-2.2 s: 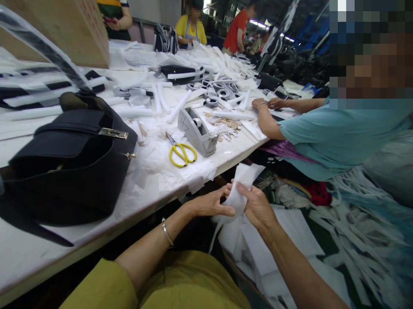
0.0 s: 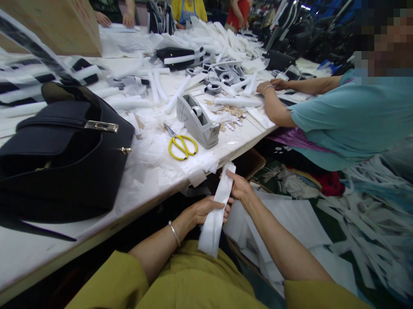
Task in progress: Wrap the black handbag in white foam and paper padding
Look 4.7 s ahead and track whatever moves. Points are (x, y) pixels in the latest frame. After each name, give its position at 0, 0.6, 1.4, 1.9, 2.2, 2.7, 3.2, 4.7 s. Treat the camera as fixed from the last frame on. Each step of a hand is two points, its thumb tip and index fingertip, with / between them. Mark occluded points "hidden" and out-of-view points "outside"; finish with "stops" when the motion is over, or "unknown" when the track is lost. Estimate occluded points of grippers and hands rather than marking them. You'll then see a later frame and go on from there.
white foam strips: (217, 209) (221, 199) (231, 196) (169, 215) (73, 272) (4, 253) (13, 252) (156, 241)
left hand: (227, 206)/(232, 202) (229, 203)/(229, 196) (239, 199)/(232, 177) (173, 225)/(170, 194) (90, 268)/(80, 230) (30, 272)/(42, 265) (31, 270)/(40, 266) (163, 220)/(172, 216)
right hand: (224, 170)/(225, 172) (230, 166)/(232, 167) (232, 199)/(231, 191) (171, 220)/(176, 202) (57, 253)/(69, 242) outside outside/(3, 204) (165, 202)/(172, 188)

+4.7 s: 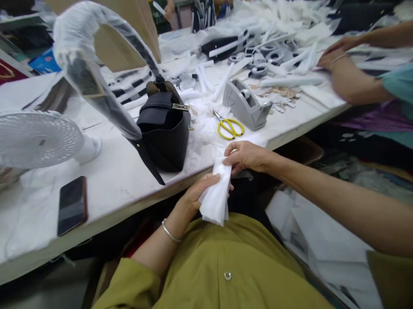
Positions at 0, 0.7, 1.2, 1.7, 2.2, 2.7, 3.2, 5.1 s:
white foam strips: (217, 192) (228, 190) (208, 193) (196, 199) (195, 198) (194, 199) (199, 207) (204, 187)
yellow-handled scissors: (227, 126) (227, 126) (227, 126) (234, 149) (251, 205) (245, 205) (246, 213) (224, 122)
left hand: (223, 177)/(226, 180) (227, 169)/(240, 181) (212, 187)/(216, 184) (192, 195)/(204, 193) (194, 196)/(204, 193) (194, 198)/(204, 195) (202, 211)/(212, 210) (209, 180)/(212, 178)
right hand: (223, 166)/(228, 156) (230, 168)/(233, 158) (231, 128)/(232, 126) unknown

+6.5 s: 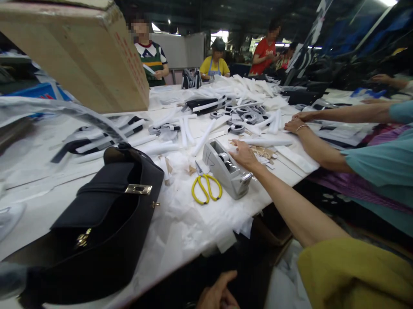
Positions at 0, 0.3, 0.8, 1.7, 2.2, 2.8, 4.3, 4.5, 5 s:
thin white paper strip: hidden hidden (177, 237) hidden hidden hidden outside outside outside
left hand: outside/(235, 277) outside/(235, 301) (154, 295)/(170, 263) unknown
right hand: (230, 153)/(232, 141) (234, 154)/(231, 149) (190, 220)/(184, 209) unknown

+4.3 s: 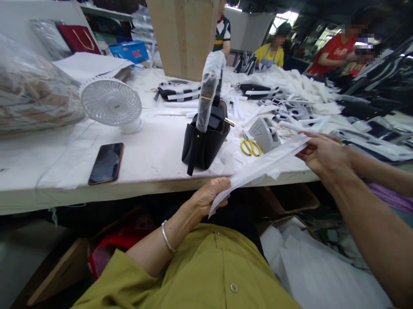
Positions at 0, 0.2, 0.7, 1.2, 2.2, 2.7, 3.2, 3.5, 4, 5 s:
thin white paper strip: (258, 167) (260, 167) (259, 176) (250, 179) (239, 179) (236, 184) (245, 183) (251, 181) (249, 180) (207, 184)
left hand: (234, 181)/(226, 188) (235, 182)/(227, 187) (238, 181)/(229, 188) (248, 174)/(234, 183) (233, 186)/(222, 190) (234, 190)/(223, 194) (242, 193)/(232, 191) (251, 187)/(240, 190) (243, 188)/(235, 195) (202, 187)/(202, 187)
right hand: (301, 142)/(300, 132) (299, 151)/(301, 146) (290, 164)/(295, 165) (259, 187)/(252, 159) (248, 152)/(242, 145) (242, 157)/(235, 155) (251, 167)/(242, 170) (253, 167)/(245, 167) (262, 169)/(256, 168) unknown

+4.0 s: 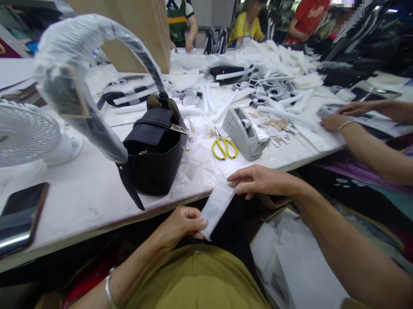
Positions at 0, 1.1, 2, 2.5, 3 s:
yellow-handled scissors: (223, 146) hidden (199, 275) (195, 288) (195, 307)
thin white paper strip: (217, 205) (153, 233) (163, 228) (159, 227) (151, 239)
left hand: (210, 220)/(204, 226) (139, 247)/(152, 233) (140, 256)/(150, 242) (134, 254)/(136, 248) (126, 267)/(128, 263)

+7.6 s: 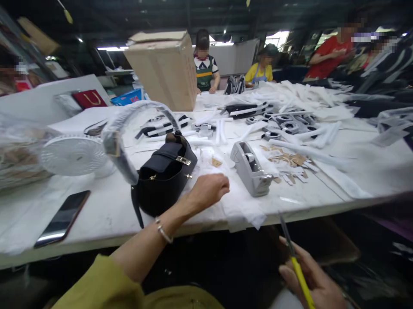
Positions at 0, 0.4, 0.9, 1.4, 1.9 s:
yellow-handled scissors: (297, 268) (252, 215) (239, 201) stops
thin white paper strip: (223, 199) (195, 198) stops
left hand: (227, 189)/(225, 191) (189, 214)/(193, 197) (182, 208)/(191, 210) (216, 176)/(218, 171) (193, 190)/(202, 178)
right hand: (272, 262)/(278, 238) (242, 215)/(247, 197) (237, 196)/(242, 192) (211, 254)/(218, 236) (213, 239)/(214, 244)

